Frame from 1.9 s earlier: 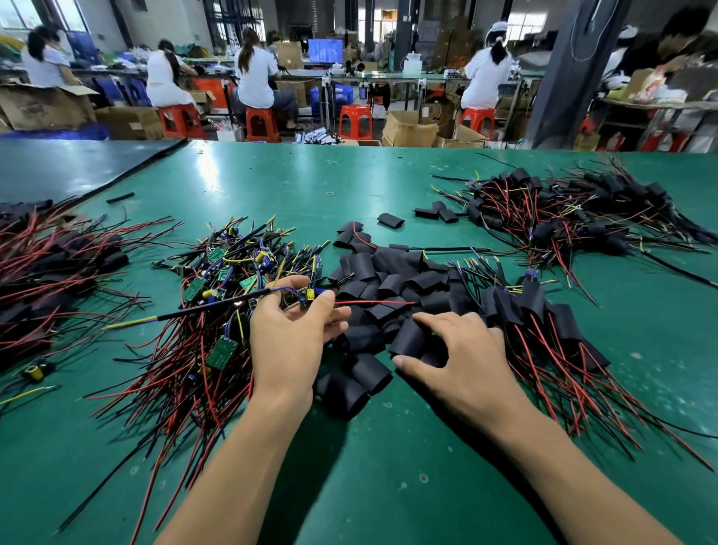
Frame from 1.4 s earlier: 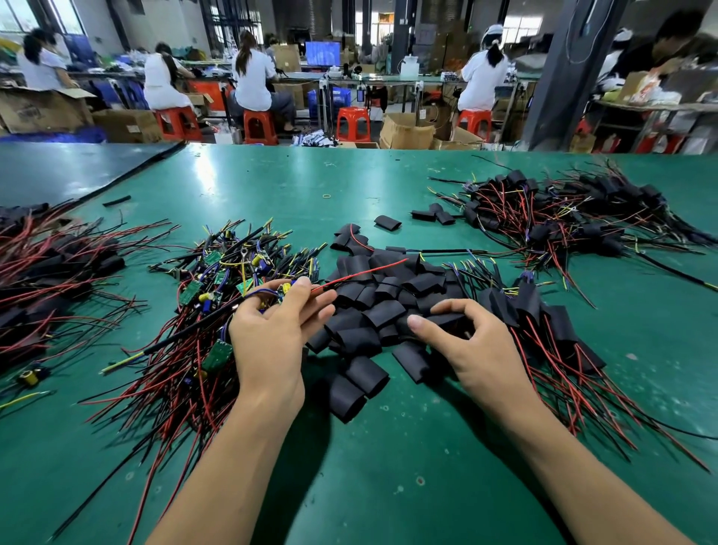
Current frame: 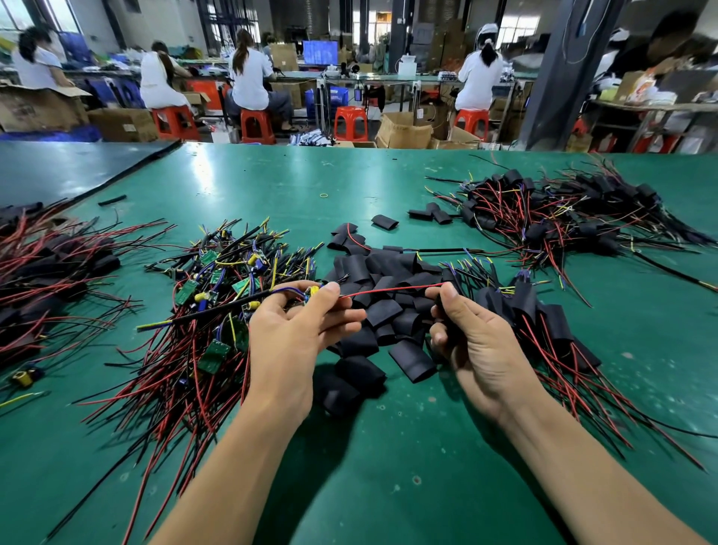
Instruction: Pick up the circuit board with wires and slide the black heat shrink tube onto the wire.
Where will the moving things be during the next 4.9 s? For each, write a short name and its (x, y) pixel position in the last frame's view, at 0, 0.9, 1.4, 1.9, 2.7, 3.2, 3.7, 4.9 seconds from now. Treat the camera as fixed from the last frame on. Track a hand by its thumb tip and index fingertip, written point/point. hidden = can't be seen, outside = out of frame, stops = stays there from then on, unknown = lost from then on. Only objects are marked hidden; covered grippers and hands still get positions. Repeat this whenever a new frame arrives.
circuit board with wires: (314, 292) (323, 297) (344, 302) (356, 301) (374, 306) (375, 300) (376, 302) (380, 312)
black heat shrink tube: (451, 320) (429, 333) (443, 297) (437, 293) (411, 303) (410, 298) (410, 299) (404, 303)
left hand: (333, 287)/(321, 290) (340, 288)/(333, 297) (343, 289)/(352, 306) (352, 289)/(366, 300) (371, 296)/(379, 310) (368, 300)/(375, 302) (371, 302)/(376, 311) (378, 314)/(382, 306)
right hand: (443, 290)/(425, 294) (396, 328)/(391, 311) (430, 300)/(433, 282) (450, 280)/(427, 285) (416, 309)/(400, 295) (414, 309)/(409, 302) (410, 308)/(406, 302) (405, 310)/(399, 279)

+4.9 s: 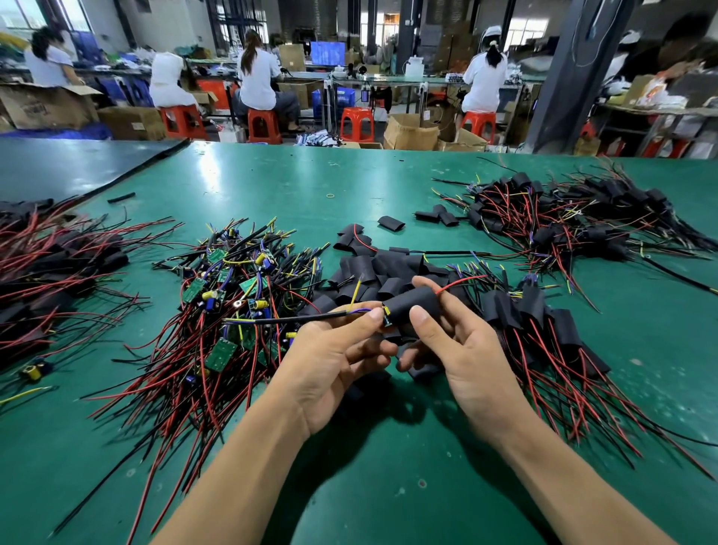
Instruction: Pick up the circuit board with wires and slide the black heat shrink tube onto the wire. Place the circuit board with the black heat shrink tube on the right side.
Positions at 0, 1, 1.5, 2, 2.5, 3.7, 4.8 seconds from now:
circuit board with wires: (387, 314) (394, 331) hidden hidden hidden hidden hidden
black heat shrink tube: (412, 306) (409, 340) (496, 319) (567, 302) stops
circuit board with wires: hidden hidden hidden hidden (293, 311) (414, 311) (332, 313)
left hand: (384, 316)/(388, 308) (386, 319)/(386, 321) (363, 311)/(367, 314) (311, 302)/(278, 276) (314, 305)/(318, 307) (400, 312)/(411, 305) (342, 304)/(333, 303)
right hand: (412, 312)/(406, 281) (398, 327)/(384, 342) (541, 275)/(494, 282) (536, 287)/(509, 284) (439, 307)/(428, 317) (432, 311)/(410, 293) (408, 361)/(406, 334)

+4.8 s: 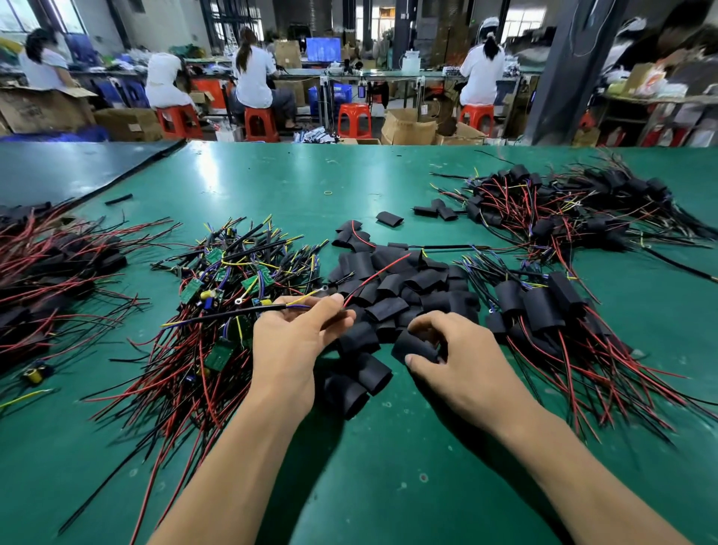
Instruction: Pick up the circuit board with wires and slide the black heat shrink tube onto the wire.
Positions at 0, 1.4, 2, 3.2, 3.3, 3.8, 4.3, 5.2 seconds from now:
circuit board with wires: (331, 309) (327, 319) (343, 313) (359, 314) (364, 308) (383, 305) (382, 302) (375, 302)
black heat shrink tube: (415, 348) (478, 281) (468, 284) (453, 289) (456, 288) (421, 302) (420, 300) (406, 311)
left hand: (340, 300)/(331, 298) (349, 306)/(339, 295) (358, 311)/(339, 301) (376, 316)/(369, 302) (376, 323)/(378, 301) (391, 313)/(397, 298) (391, 313)/(380, 301) (389, 308)/(383, 305)
right hand: (408, 356)/(406, 328) (494, 268)/(462, 277) (484, 274)/(460, 280) (463, 273)/(446, 289) (463, 276)/(448, 287) (430, 298)/(402, 290) (421, 300)/(407, 302) (408, 314)/(392, 309)

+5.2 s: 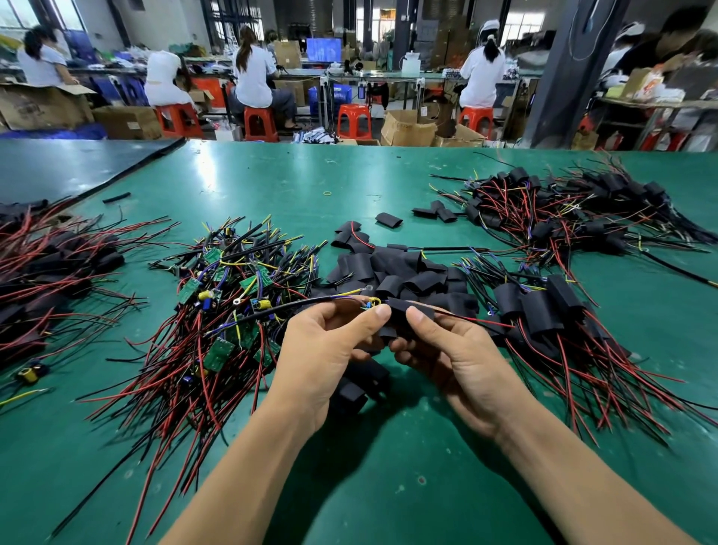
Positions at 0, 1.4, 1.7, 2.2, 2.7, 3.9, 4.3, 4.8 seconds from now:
circuit board with wires: (375, 305) (401, 303) (396, 300) (400, 302) (397, 302) (391, 307) (386, 315) hidden
black heat shrink tube: (406, 314) (425, 302) (424, 301) (431, 300) (427, 301) (416, 310) (412, 316) (416, 316)
left hand: (389, 311)/(383, 308) (397, 315)/(406, 311) (393, 316)/(391, 305) (398, 320)/(398, 312) (398, 316)/(399, 305) (388, 302)/(408, 305) (383, 312)/(399, 310) (391, 303)/(398, 303)
right hand: (409, 317)/(392, 312) (425, 300)/(417, 294) (425, 307)/(409, 293) (429, 304)/(409, 296) (424, 302)/(405, 302) (404, 320)/(398, 306) (397, 328)/(390, 301) (426, 318)/(382, 322)

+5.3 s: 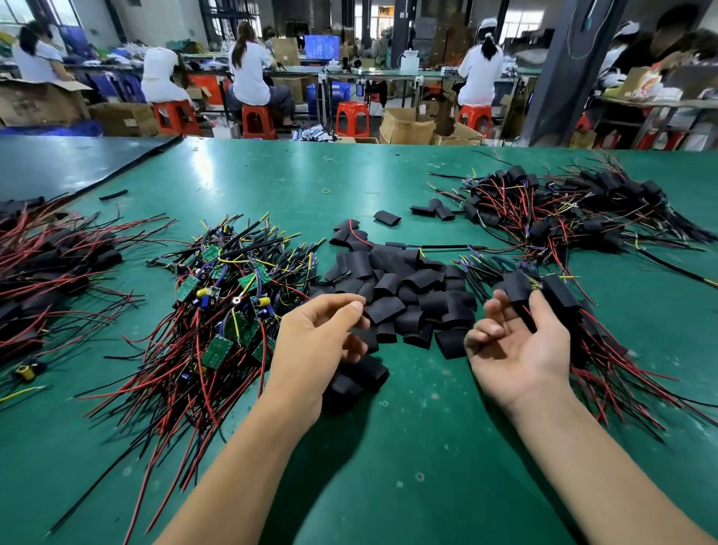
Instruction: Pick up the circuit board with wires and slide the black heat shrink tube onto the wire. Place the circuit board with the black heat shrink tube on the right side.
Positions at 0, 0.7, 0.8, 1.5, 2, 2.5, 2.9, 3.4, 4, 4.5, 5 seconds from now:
black heat shrink tube: (517, 288) (503, 296) stops
circuit board with wires: hidden hidden hidden hidden (302, 320) (320, 323) (329, 302) (396, 307) (407, 307) (346, 299) (321, 291)
left hand: (356, 307)/(366, 305) (290, 295)/(240, 271) (290, 296)/(252, 272) (318, 308)/(311, 291) (307, 317)/(316, 303) (334, 325)/(321, 296) (338, 304)/(314, 292) (399, 313)/(399, 302) (407, 309)/(405, 294) (335, 299)/(342, 298) (310, 289)/(316, 286)
right hand: (525, 283)/(496, 290) (490, 295)/(455, 307) (480, 291)/(444, 309) (468, 288)/(430, 312) (464, 289)/(429, 312) (449, 289)/(430, 313) (412, 308)/(412, 314) (395, 319)/(391, 295) (405, 326)/(393, 298) (411, 344)/(416, 307) (362, 383)/(367, 349)

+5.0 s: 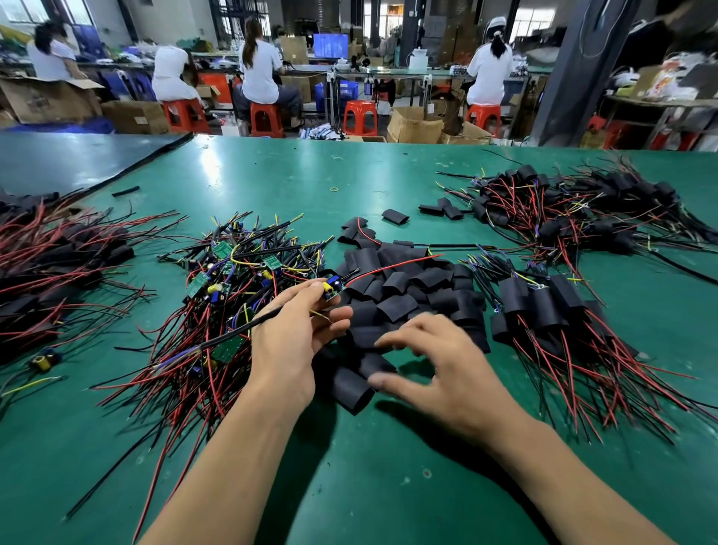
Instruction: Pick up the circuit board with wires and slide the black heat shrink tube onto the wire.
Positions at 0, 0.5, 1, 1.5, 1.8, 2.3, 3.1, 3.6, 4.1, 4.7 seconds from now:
black heat shrink tube: hidden hidden (443, 324) (461, 298) (466, 295) (468, 295) (465, 296) (464, 298) (461, 300) (472, 292)
black heat shrink tube: (351, 390) (378, 362) (370, 336) stops
left hand: (320, 284)/(326, 282) (318, 287)/(323, 285) (339, 282)/(328, 282) (330, 286)/(322, 287) (331, 286)/(326, 291) (328, 287)/(326, 292) (326, 283)/(325, 290) (320, 282)/(320, 289) (321, 282)/(318, 289) (326, 289)/(323, 295)
right hand: (371, 378)/(376, 345) (387, 371)/(379, 346) (422, 315)/(415, 316) (452, 298)/(448, 285) (463, 287)/(454, 285) (467, 282)/(456, 284) (466, 282)/(451, 288) (465, 285)/(447, 292) (463, 285)/(439, 288) (473, 277)/(459, 290)

